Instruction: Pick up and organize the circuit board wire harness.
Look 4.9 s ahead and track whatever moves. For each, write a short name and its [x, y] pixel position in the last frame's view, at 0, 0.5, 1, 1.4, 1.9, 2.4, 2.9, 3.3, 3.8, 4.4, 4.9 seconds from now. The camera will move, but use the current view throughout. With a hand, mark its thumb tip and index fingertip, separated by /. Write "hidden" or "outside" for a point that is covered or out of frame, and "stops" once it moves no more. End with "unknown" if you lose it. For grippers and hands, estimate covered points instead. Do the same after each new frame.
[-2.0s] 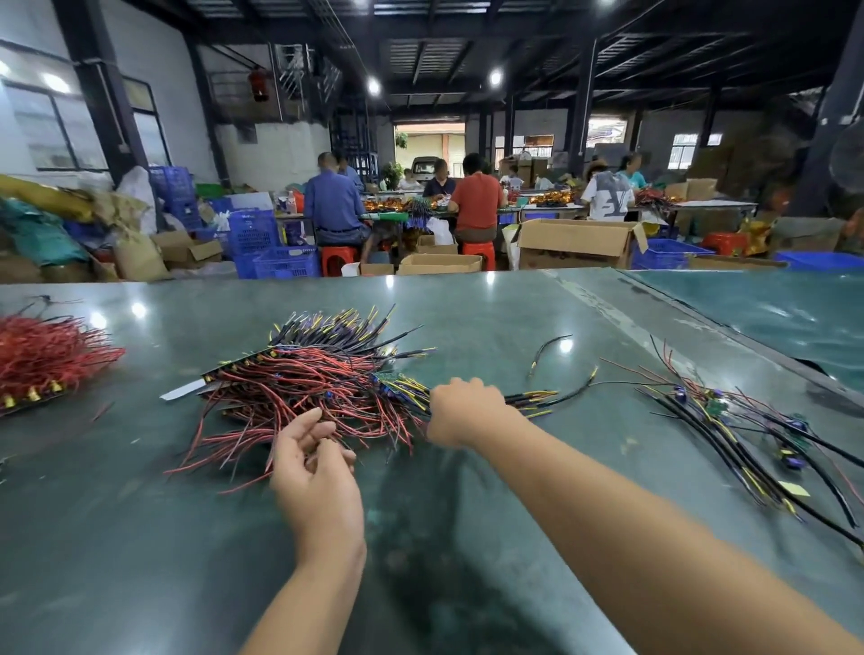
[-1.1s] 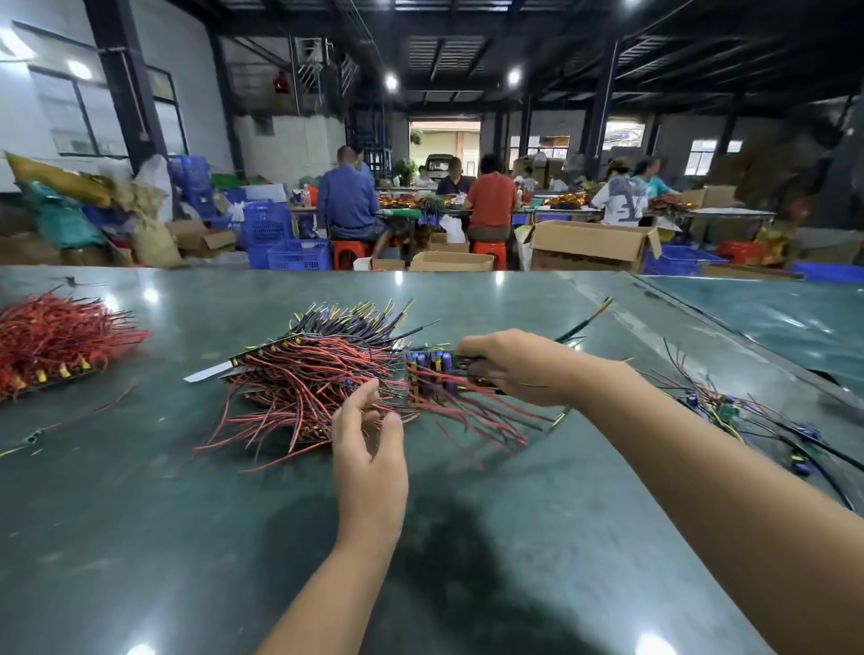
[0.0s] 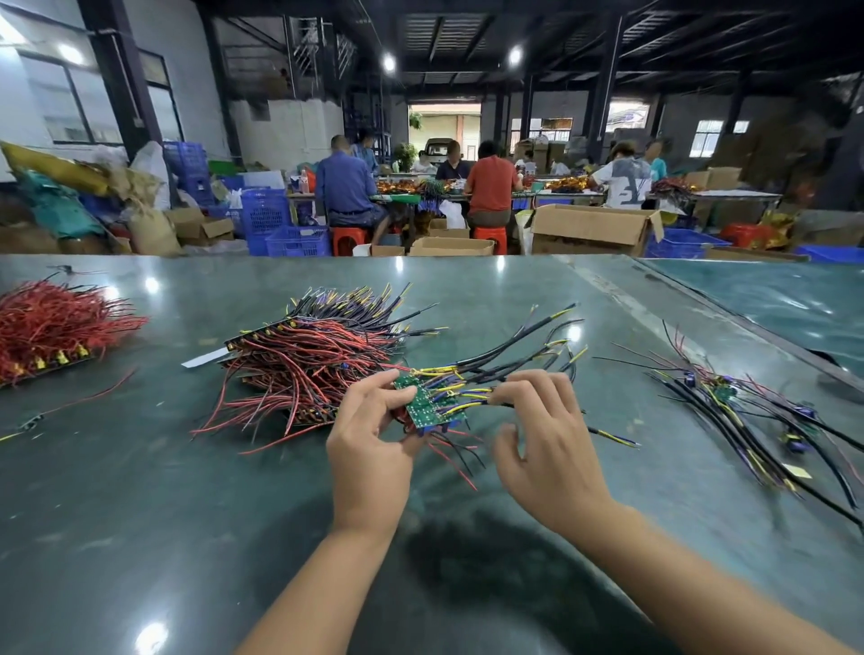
green circuit board strip with wires: [412, 402] [436, 406] [462, 428] [448, 436] stops
small circuit board with wire harness: [435, 402] [462, 406] [492, 426] [481, 433] [482, 439] [483, 438] [482, 439] [488, 421] [488, 423] [488, 436] [497, 436]
left hand: [424, 429]/[415, 387] [454, 429]/[419, 363] [470, 433]/[479, 413] [453, 430]/[465, 421] [453, 436]/[468, 430] [451, 435]/[468, 430] [460, 434]/[462, 434] [450, 431]/[467, 418] [450, 430]/[465, 422] [453, 433]/[462, 433] [451, 432]/[459, 425]
right hand: [511, 425]/[493, 404] [481, 427]/[472, 418] [496, 447]/[484, 427] [482, 459]/[472, 451] [475, 469]/[472, 459] [467, 470]/[468, 461] [466, 461]/[473, 456] [478, 447]/[472, 438] [477, 445]/[471, 446] [486, 453]/[484, 452] [495, 448]/[495, 434]

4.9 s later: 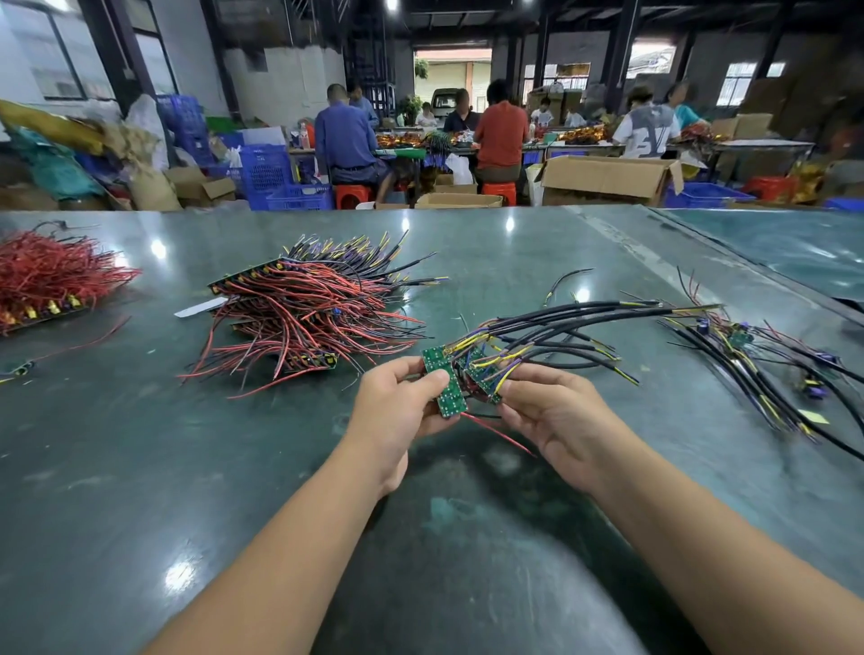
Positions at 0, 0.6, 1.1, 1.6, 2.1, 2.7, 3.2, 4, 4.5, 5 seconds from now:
green circuit board strip with wires: [443, 381] [431, 367] [404, 365] [441, 370] [456, 365] [427, 360] [430, 352] [409, 342] [429, 412] [442, 395]
small circuit board with wire harness: [493, 377] [499, 375] [508, 368] [511, 384] [496, 412] [489, 404] [496, 377] [521, 376] [494, 387] [537, 342]
small circuit board with wire harness: [468, 367] [473, 359] [483, 354] [485, 375] [482, 409] [464, 392] [474, 363] [495, 365] [469, 376] [520, 326]
small circuit board with wire harness: [481, 373] [485, 367] [496, 361] [499, 381] [489, 412] [476, 399] [485, 370] [509, 371] [482, 382] [529, 335]
left hand: [445, 374]/[454, 367] [430, 356]/[438, 355] [406, 351]/[415, 353] [442, 369]/[444, 348] [453, 382]/[475, 356] [431, 367]/[435, 347] [431, 356]/[433, 340] [410, 350]/[410, 329] [432, 375]/[448, 347] [438, 373]/[438, 317]
right hand: [491, 391]/[492, 375] [506, 386]/[495, 382] [511, 383]/[501, 361] [521, 381]/[502, 372] [505, 384]/[480, 331] [533, 383]/[531, 388] [498, 385]/[474, 374] [524, 388]/[511, 370] [496, 389]/[490, 379] [536, 358]/[543, 346]

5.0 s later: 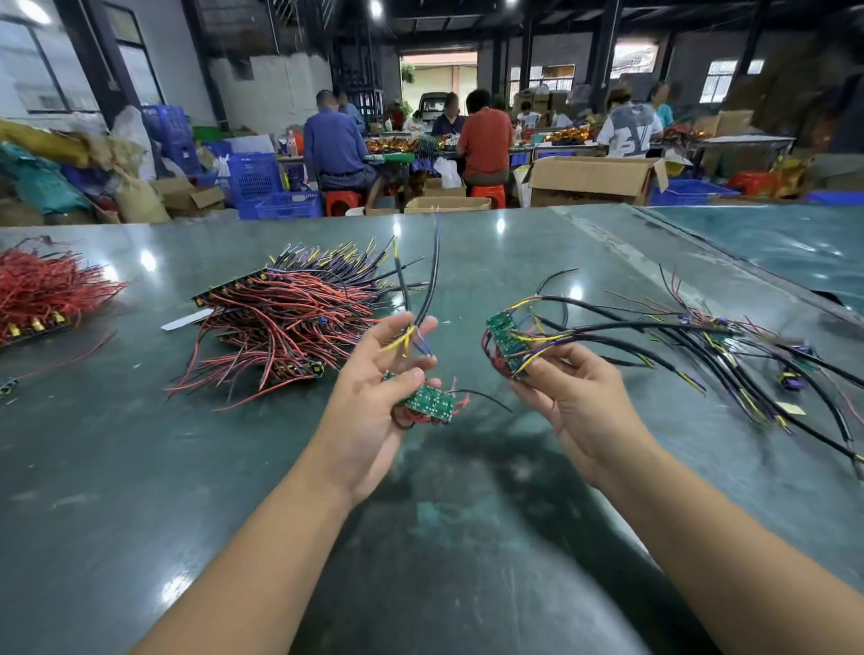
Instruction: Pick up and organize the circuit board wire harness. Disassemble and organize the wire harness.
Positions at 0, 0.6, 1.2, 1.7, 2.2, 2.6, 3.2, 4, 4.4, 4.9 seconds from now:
green circuit board strip with wires: [427, 400] [370, 338] [334, 362] stops
small circuit board with wire harness: [517, 344] [505, 358] [500, 384] [489, 404] [487, 411] [514, 388] [497, 370] [455, 387] [448, 362] [407, 356]
small circuit board with wire harness: [499, 330] [482, 339] [472, 372] [453, 394] [455, 403] [435, 391] [309, 354] hidden hidden hidden
small circuit board with wire harness: [509, 338] [493, 349] [487, 379] [472, 399] [471, 409] [454, 399] [322, 360] hidden hidden hidden
black sleeved cable: hidden hidden hidden hidden hidden hidden [494, 264] [526, 302] [564, 361] [562, 342]
left hand: [421, 378]/[419, 323] [366, 334]/[350, 265] [447, 364]/[456, 348] [463, 407]/[465, 390] [463, 413]/[466, 401] [449, 397]/[446, 396] [415, 362]/[417, 341] [424, 368]/[430, 377] [410, 355]/[416, 352] [373, 349]/[382, 337]
right hand: [518, 361]/[524, 348] [506, 369]/[502, 345] [501, 382]/[482, 360] [485, 396]/[473, 393] [493, 406]/[487, 412] [515, 385]/[510, 392] [494, 366]/[489, 355] [484, 380]/[482, 377] [492, 372]/[494, 371] [511, 378]/[513, 366]

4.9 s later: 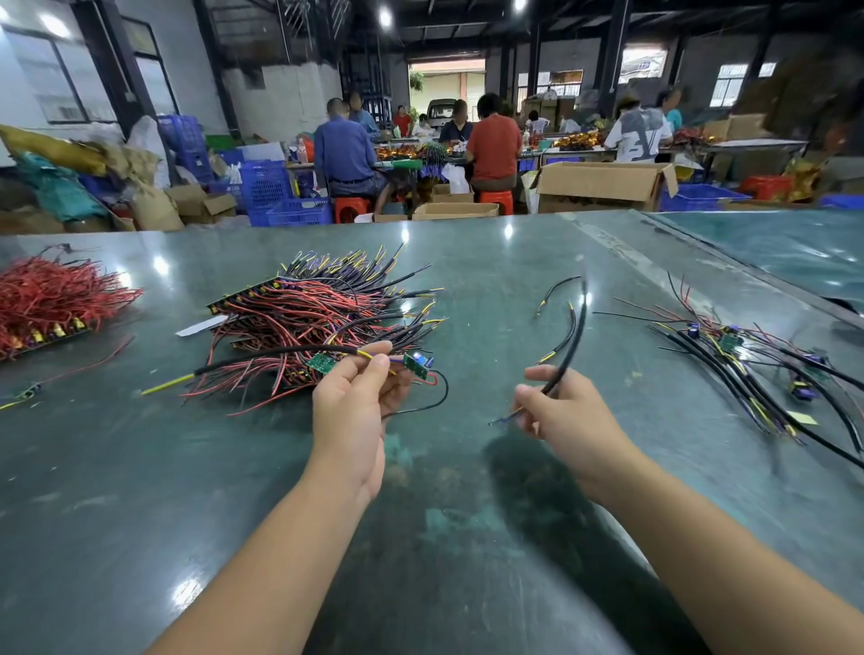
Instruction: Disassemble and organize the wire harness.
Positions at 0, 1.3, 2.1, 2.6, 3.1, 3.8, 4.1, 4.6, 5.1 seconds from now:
small circuit board with wire harness: [417, 363] [480, 383] [487, 370] [482, 377] [443, 356] [497, 390] [498, 388] [498, 392] [485, 405]
black sleeved cable: [570, 351] [475, 357] stops
left hand: [384, 356]/[392, 345] [437, 374]/[446, 363] [443, 376]/[449, 355] [434, 378]/[440, 359] [401, 366]/[402, 346] [454, 393]/[464, 389] [457, 390]/[474, 399] [456, 388]/[471, 409] [453, 399]/[466, 402]
right hand: [519, 386]/[521, 373] [507, 369]/[523, 362] [531, 357]/[529, 347] [594, 354]/[577, 350] [553, 351]/[545, 357] [491, 383]/[496, 379] [496, 381]/[498, 378] [497, 379]/[495, 383] [477, 407]/[484, 398]

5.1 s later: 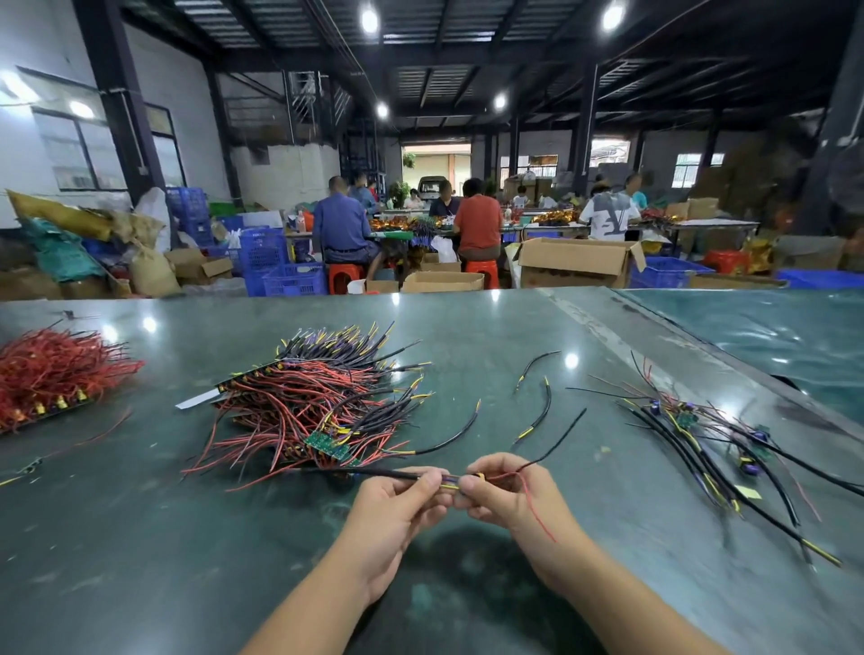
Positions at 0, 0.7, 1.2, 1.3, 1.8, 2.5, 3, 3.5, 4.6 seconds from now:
small circuit board with wire harness: [466, 483] [472, 488] [473, 480] [476, 478] [476, 467] [532, 437] [570, 440] [711, 303] [595, 427]
left hand: [438, 477]/[449, 480] [443, 480]/[451, 491] [442, 472]/[455, 473] [439, 473]/[452, 470] [428, 463]/[440, 456] [324, 435]/[380, 437] [359, 431]/[405, 441] [364, 427]/[397, 429] [308, 448]/[300, 428]
right hand: [458, 486]/[466, 476] [457, 480]/[468, 482] [460, 473]/[482, 475] [459, 473]/[478, 469] [484, 447]/[471, 449] [584, 426]/[552, 426] [632, 424]/[592, 422] [646, 244]/[640, 296] [404, 463]/[393, 456]

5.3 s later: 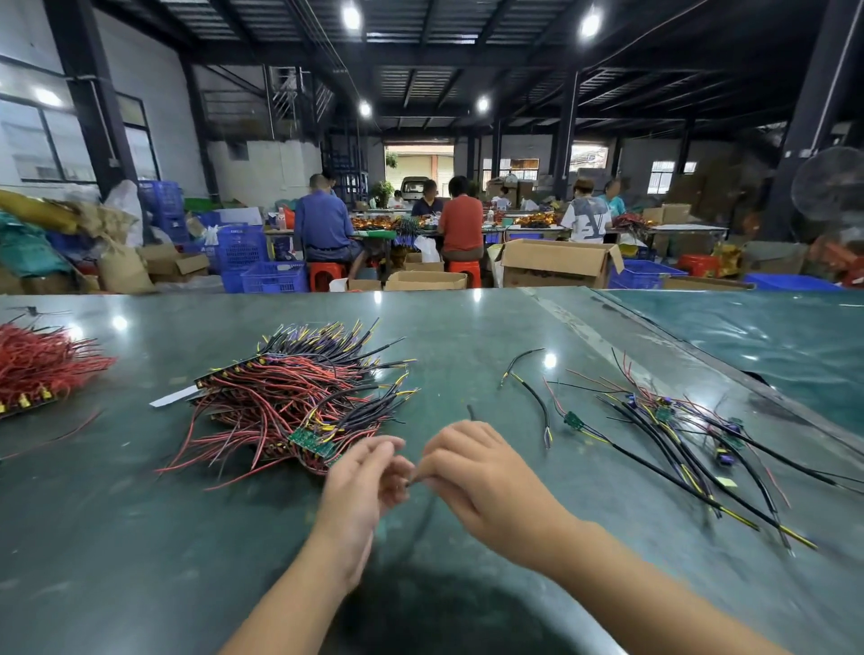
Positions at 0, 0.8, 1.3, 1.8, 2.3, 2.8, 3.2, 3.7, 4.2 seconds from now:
small circuit board with wire harness: hidden [308, 434] [337, 449] [404, 435] [449, 469] [450, 488] [447, 487] [421, 468] [324, 445]
small circuit board with wire harness: hidden [320, 440] [352, 454] [422, 447] [469, 477] [470, 491] [467, 487] [484, 477] [504, 471]
black sleeved cable: [466, 421] [574, 439] stops
left hand: [387, 448]/[402, 445] [310, 437]/[296, 424] [328, 438]/[333, 440] [398, 436]/[399, 418] [451, 481]/[447, 460] [462, 500]/[453, 488] [454, 497]/[446, 493] [428, 475]/[417, 472] [348, 444]/[289, 410]
right hand: [426, 471]/[417, 475] [581, 469]/[587, 478] [508, 481]/[494, 484] [456, 479]/[449, 456] [466, 490]/[458, 480] [467, 508]/[456, 501] [456, 503]/[462, 498] [473, 486]/[474, 478] [498, 471]/[488, 461]

